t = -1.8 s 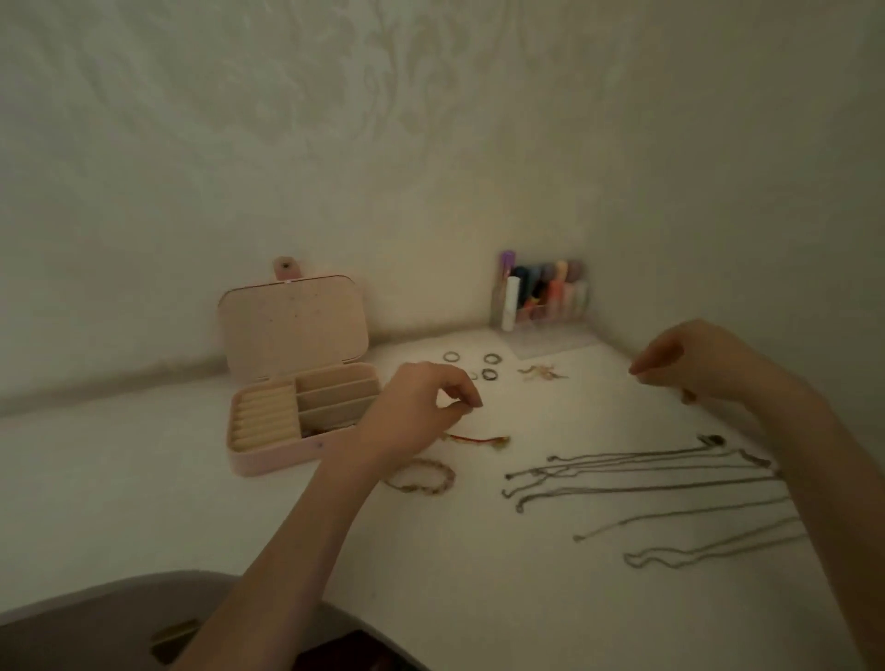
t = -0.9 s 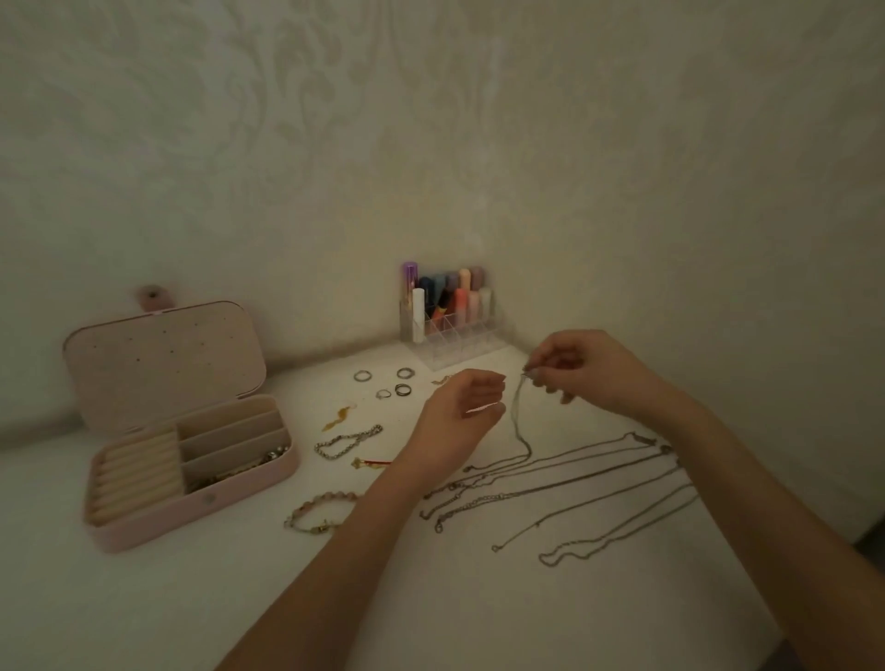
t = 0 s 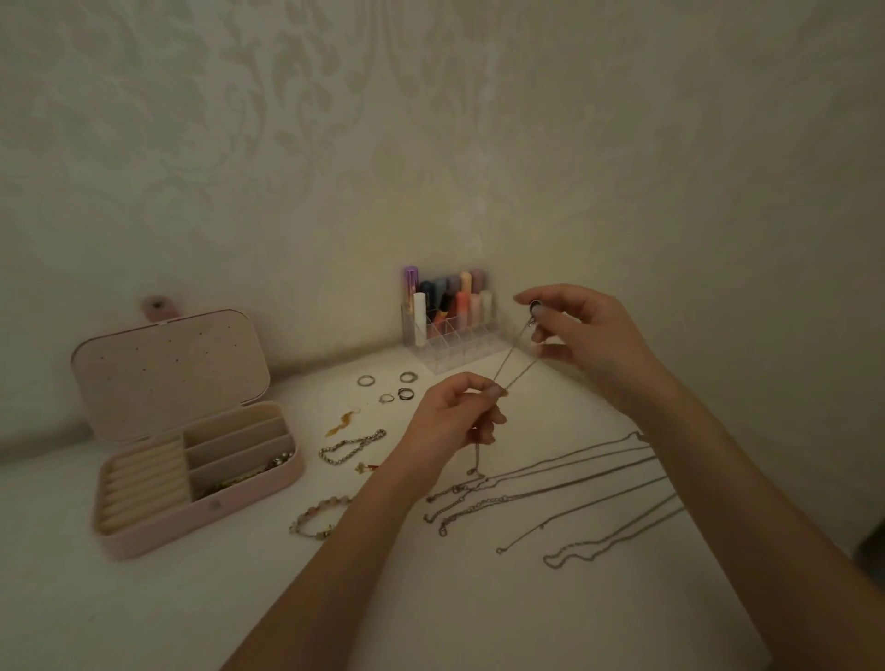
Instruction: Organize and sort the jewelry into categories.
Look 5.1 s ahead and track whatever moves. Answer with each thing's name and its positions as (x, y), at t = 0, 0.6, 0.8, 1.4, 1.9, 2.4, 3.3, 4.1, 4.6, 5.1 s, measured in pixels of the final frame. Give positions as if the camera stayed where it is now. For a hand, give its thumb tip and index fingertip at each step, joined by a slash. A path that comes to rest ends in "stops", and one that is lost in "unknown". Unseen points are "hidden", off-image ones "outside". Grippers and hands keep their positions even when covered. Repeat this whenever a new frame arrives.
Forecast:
silver necklace with dark pendant: (512, 367) (437, 343) (369, 320) (293, 388) (222, 372) (224, 377) (268, 461) (277, 459) stops
thin silver necklace with small pendant: (539, 466) (539, 466) (539, 466) (539, 466) (539, 466) (539, 466) (539, 466) (539, 466) (569, 458) (496, 404)
left hand: (497, 391)/(506, 397) (368, 369)/(374, 370) (290, 334)/(297, 334) (220, 402)/(226, 399) (207, 437)/(221, 392) (240, 411)/(237, 424) (253, 452)/(268, 447) (504, 443)/(516, 443) (508, 424)/(510, 402) (495, 406)/(521, 419)
right hand: (534, 311)/(515, 303) (506, 289)/(492, 272) (447, 273)/(429, 254) (316, 317)/(291, 305) (210, 330)/(180, 321) (223, 339)/(199, 331) (341, 408)/(329, 410) (640, 422)/(646, 423) (583, 385)/(582, 394) (515, 350)/(504, 334)

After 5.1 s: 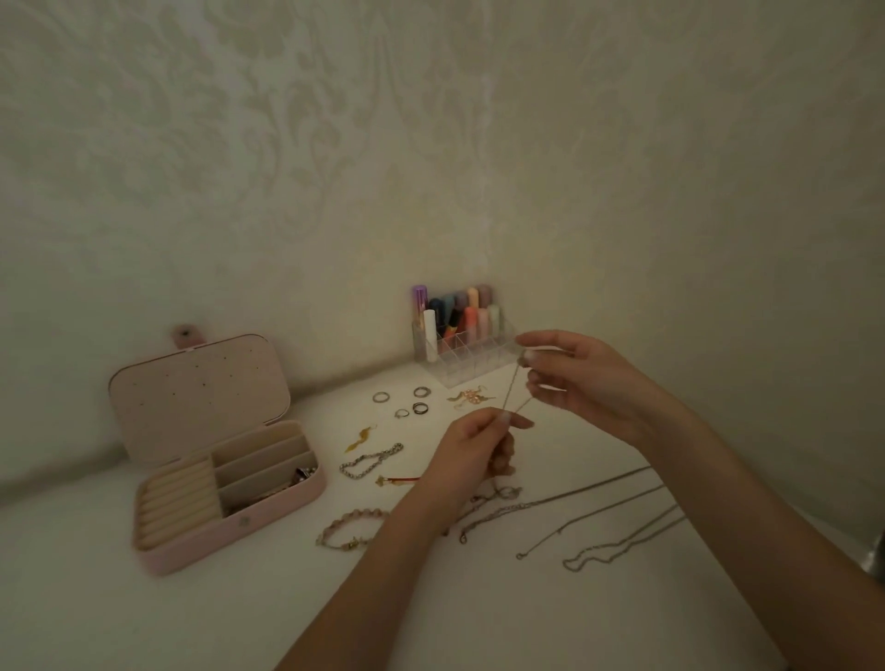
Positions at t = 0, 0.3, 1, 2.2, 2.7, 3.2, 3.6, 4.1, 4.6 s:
thin silver necklace with small pendant: (507, 412) (522, 394) (352, 361) (266, 420) (267, 415) (271, 490) hidden hidden hidden
left hand: (508, 415)/(533, 427) (497, 430)/(515, 438) (287, 363)/(289, 375) (289, 442)/(273, 404) (292, 425)/(280, 400) (235, 482)/(249, 478) (260, 479)/(275, 470) (454, 449)/(469, 446) (549, 434)/(567, 435)
right hand: (523, 360)/(512, 346) (571, 317)/(562, 306) (415, 278)/(404, 271) (253, 379)/(244, 379) (254, 375)/(245, 373) (306, 448)/(307, 448) (302, 434)/(308, 428) (587, 412)/(579, 413) (680, 432)/(666, 431)

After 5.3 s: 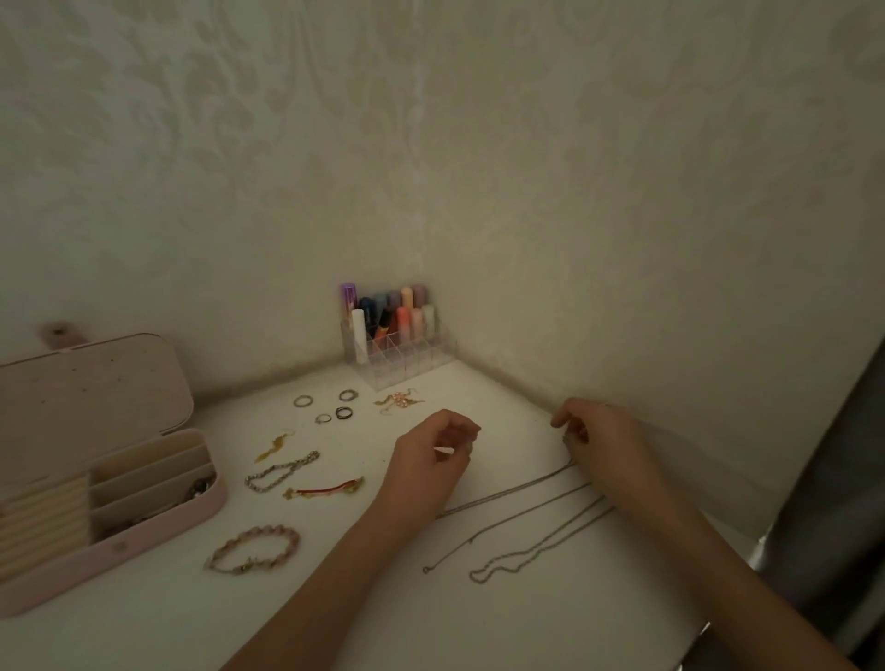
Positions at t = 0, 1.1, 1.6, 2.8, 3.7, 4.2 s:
dark silver chain necklace: (509, 490) (475, 482) (474, 484) (308, 419) (145, 429) (142, 437)
left hand: (464, 442)/(481, 434) (475, 435)/(475, 420) (472, 438)/(470, 420) (282, 451)/(301, 452) (113, 436)/(124, 439) (136, 457)/(125, 438)
right hand: (577, 434)/(554, 428) (484, 425)/(467, 413) (473, 425)/(467, 434) (381, 277)/(374, 282) (141, 393)/(130, 383) (143, 400)/(135, 399)

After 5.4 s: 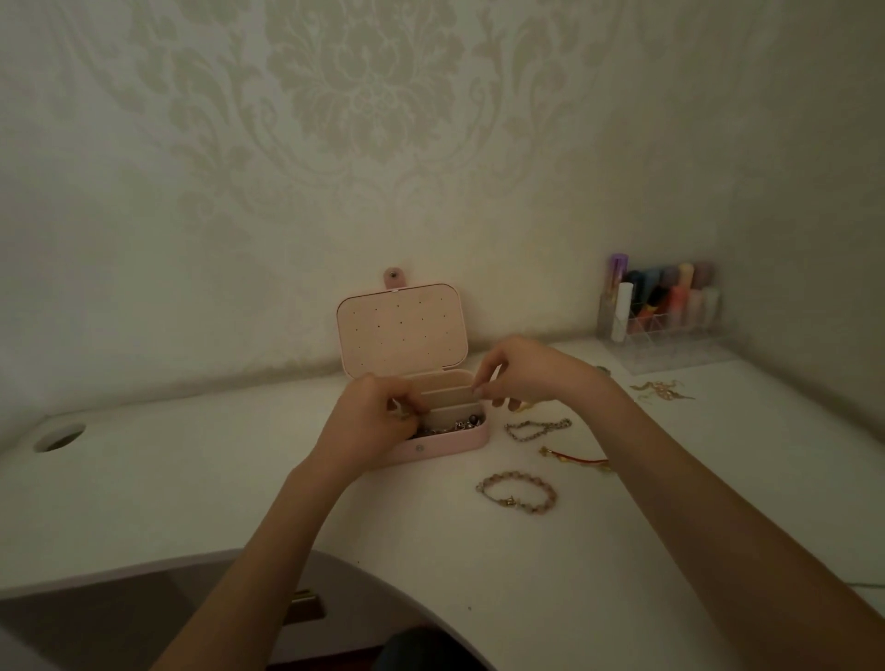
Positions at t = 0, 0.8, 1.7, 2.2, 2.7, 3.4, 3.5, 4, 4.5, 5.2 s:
fine silver pendant necklace: (854, 588) (854, 588) outside (794, 526) (559, 355) (453, 361) (448, 364) (447, 374) (447, 427) hidden
left hand: (408, 419)/(426, 412) (754, 459)/(813, 472) outside (829, 444)/(832, 421) (534, 392)/(546, 394) (426, 378)/(437, 375) (424, 378)/(436, 375) (441, 386)/(443, 366) (409, 416)/(436, 406) outside
right hand: (473, 389)/(474, 394) outside outside (846, 370)/(855, 371) (585, 260)/(595, 259) (459, 313)/(463, 310) (454, 318)/(458, 316) (450, 340)/(456, 338) (466, 403)/(465, 398) outside

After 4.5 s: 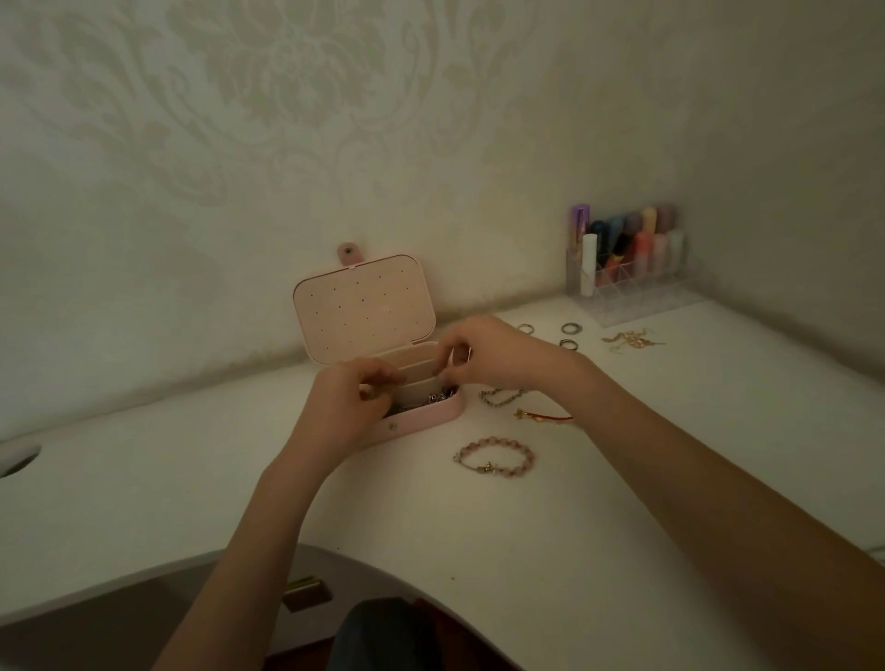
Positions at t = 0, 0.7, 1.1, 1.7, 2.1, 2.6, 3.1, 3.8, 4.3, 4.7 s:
twisted silver chain necklace: outside outside outside outside (514, 361) (417, 342) (409, 343) (413, 411) hidden hidden
pink beaded bracelet: (495, 457) (495, 457) (495, 457) (495, 457) (495, 457) (495, 457) (495, 457) (494, 458) (399, 407) (415, 390)
pink jewelry box: (373, 353) (373, 353) (373, 353) (373, 353) (373, 353) (373, 353) (373, 353) (377, 358) (370, 392) (373, 393)
left hand: (380, 395)/(405, 381) (884, 559)/outside outside (858, 447)/(836, 407) (479, 405)/(494, 409) (396, 386)/(401, 391) (392, 378)/(387, 363) (386, 409)/(366, 366) (406, 400)/(395, 364) (391, 384)/(391, 386)
right hand: (436, 375)/(435, 371) outside outside (837, 351)/(827, 313) (571, 270)/(538, 268) (433, 264)/(413, 259) (434, 315)/(417, 298) (472, 448)/(477, 435) (404, 373)/(408, 369) (444, 373)/(447, 372)

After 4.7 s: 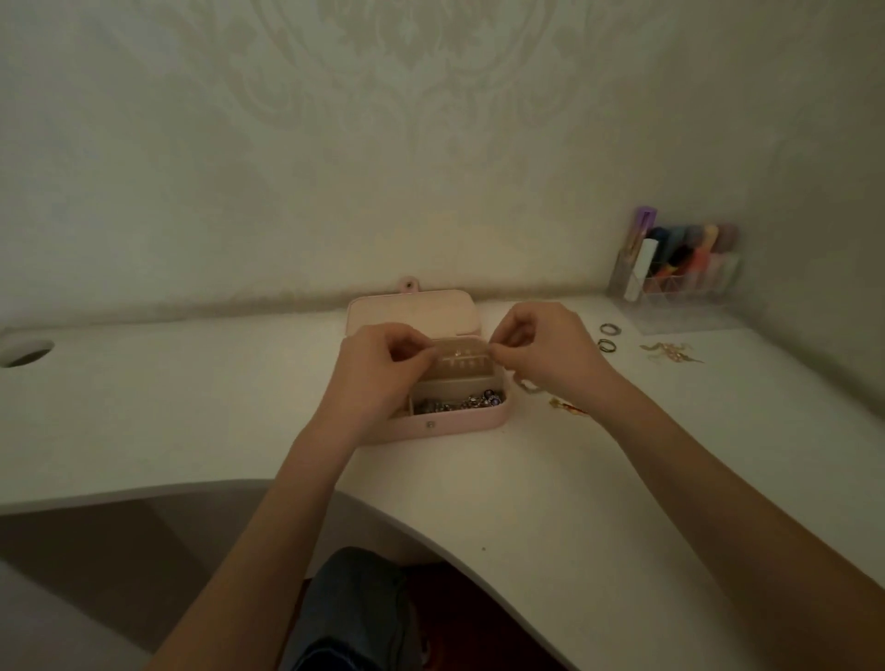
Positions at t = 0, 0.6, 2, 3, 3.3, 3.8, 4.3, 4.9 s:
red cord bracelet: (568, 407) (568, 407) (560, 355) (501, 368) (508, 369) stops
silver link bracelet: (528, 385) (528, 385) (528, 385) (528, 385) (541, 381) (552, 347) (509, 342) (452, 370)
left hand: (437, 349)/(438, 351) (464, 359)/(473, 354) (516, 345)/(523, 346) (454, 368)/(460, 369) (468, 366)/(461, 367) (544, 349)/(550, 345) (483, 310)/(493, 316) (419, 359)/(422, 354)
right hand: (489, 349)/(494, 348) (579, 364)/(589, 366) (553, 369)/(561, 350) (557, 358)/(559, 347) (554, 376)/(563, 378) (557, 326)/(556, 308) (538, 359)/(529, 344) (485, 358)/(470, 354)

